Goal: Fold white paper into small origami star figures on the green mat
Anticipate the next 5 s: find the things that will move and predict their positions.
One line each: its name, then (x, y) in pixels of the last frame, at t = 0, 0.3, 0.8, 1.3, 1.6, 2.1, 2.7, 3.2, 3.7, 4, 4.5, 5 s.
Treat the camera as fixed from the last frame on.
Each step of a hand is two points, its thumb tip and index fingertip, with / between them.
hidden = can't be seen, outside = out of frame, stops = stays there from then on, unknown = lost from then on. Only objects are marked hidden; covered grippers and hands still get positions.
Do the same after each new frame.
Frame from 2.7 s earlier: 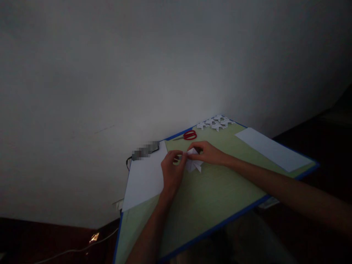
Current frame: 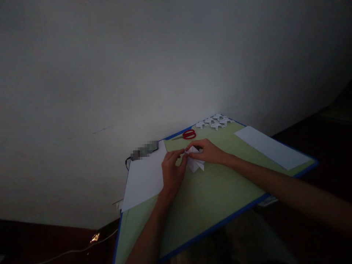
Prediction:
folded white origami paper: (194, 159) (195, 160) (194, 159) (193, 158) (194, 158) (193, 159) (189, 160) (187, 165) (186, 161) stops
left hand: (185, 155)/(186, 151) (185, 155)/(186, 152) (185, 154)/(184, 152) (185, 153)/(183, 152) (184, 153)/(183, 153) (185, 154)/(183, 152) (182, 153)/(183, 150) (186, 156)/(183, 152) (184, 153)/(185, 151) (185, 154)/(182, 150) (191, 156)/(184, 147) (193, 159)/(187, 148)
right hand: (189, 155)/(186, 152) (189, 156)/(185, 153) (189, 155)/(184, 152) (189, 155)/(184, 153) (190, 155)/(184, 153) (189, 155)/(184, 151) (188, 151)/(183, 148) (189, 168)/(180, 155) (187, 161)/(182, 150) (188, 159)/(182, 147) (187, 154)/(186, 151) (189, 157)/(188, 158)

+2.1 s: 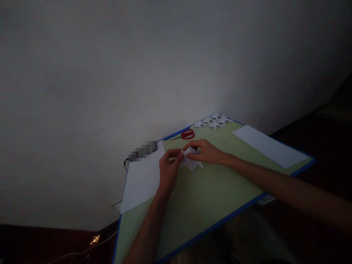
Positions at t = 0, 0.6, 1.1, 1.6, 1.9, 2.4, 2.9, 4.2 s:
folded white origami paper: (191, 159) (187, 160) (185, 165) (184, 161) (184, 159) (183, 158) (186, 159) (186, 160)
left hand: (183, 154)/(181, 152) (181, 153)/(182, 150) (184, 156)/(182, 152) (183, 153)/(183, 151) (183, 154)/(181, 150) (190, 156)/(183, 148) (191, 159)/(185, 148) (192, 162)/(186, 150)
right hand: (187, 155)/(183, 151) (186, 151)/(182, 148) (188, 169)/(179, 155) (186, 161)/(180, 150) (186, 159)/(181, 147) (186, 154)/(184, 151) (188, 157)/(187, 158) (190, 159)/(187, 160)

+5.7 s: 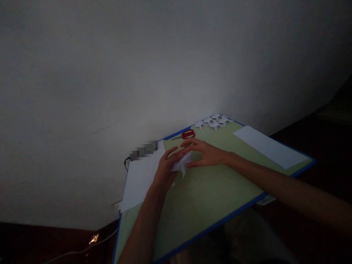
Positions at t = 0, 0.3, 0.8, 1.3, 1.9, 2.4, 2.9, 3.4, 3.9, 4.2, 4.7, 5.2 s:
folded white origami paper: (183, 163) (183, 161) (183, 147) (184, 149) (184, 149) (182, 148) (182, 148) (182, 148) (184, 150) stops
left hand: (183, 156)/(178, 147) (182, 154)/(181, 149) (185, 153)/(182, 151) (185, 153)/(184, 153) (187, 155)/(184, 155) (186, 155)/(182, 157) (186, 155)/(181, 154) (184, 153)/(182, 155) stops
right hand: (188, 168)/(181, 155) (186, 165)/(184, 158) (185, 149)/(189, 150) (185, 151)/(187, 150) (185, 148)/(191, 150) (185, 148)/(187, 148) (187, 146)/(185, 141) (187, 146)/(186, 143) (185, 150)/(186, 149) stops

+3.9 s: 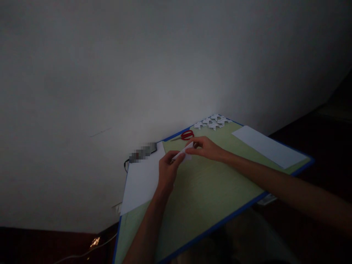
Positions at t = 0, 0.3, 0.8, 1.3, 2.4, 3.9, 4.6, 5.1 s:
folded white origami paper: (184, 151) (185, 152) (185, 153) (185, 153) (186, 152) (179, 145) (182, 151) (183, 155)
left hand: (185, 154)/(183, 155) (185, 154)/(185, 155) (186, 155)/(185, 155) (185, 155)/(184, 156) (178, 151)/(181, 153) (176, 150)/(167, 145) (179, 160)/(177, 152) (182, 164)/(184, 160)
right hand: (185, 152)/(186, 151) (185, 152)/(186, 151) (185, 154)/(186, 153) (184, 153)/(185, 153) (187, 144)/(186, 145) (187, 145)/(185, 143) (191, 150)/(189, 150) (194, 158)/(188, 159)

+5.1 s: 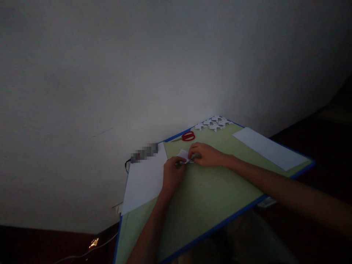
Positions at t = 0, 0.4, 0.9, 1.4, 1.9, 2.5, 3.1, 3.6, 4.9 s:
right hand: (195, 159)/(189, 159) (192, 167)/(188, 162) (190, 167)/(189, 167) (190, 165)/(188, 164) (191, 165)/(187, 164) (188, 162)/(188, 162) (189, 162)/(188, 161) (190, 163)/(187, 161) (190, 166)/(185, 166)

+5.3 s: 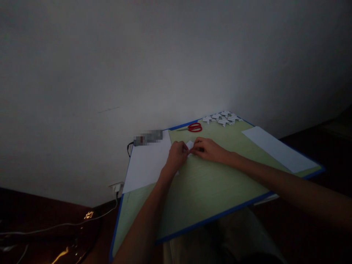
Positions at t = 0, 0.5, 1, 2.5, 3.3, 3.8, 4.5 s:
folded white origami paper: (190, 147) (192, 150) (193, 147) (196, 142) (193, 138) (195, 131) (195, 132)
left hand: (188, 152)/(187, 151) (188, 153)/(188, 152) (189, 152)/(184, 144) (197, 144)/(193, 141) (194, 141)/(192, 143) (193, 136)/(191, 142) (193, 139)/(190, 145)
right hand: (193, 153)/(192, 153) (195, 152)/(194, 153) (194, 151)/(190, 139) (197, 143)/(196, 144) (198, 143)/(197, 146) (198, 136)/(201, 141) (198, 138)/(200, 142)

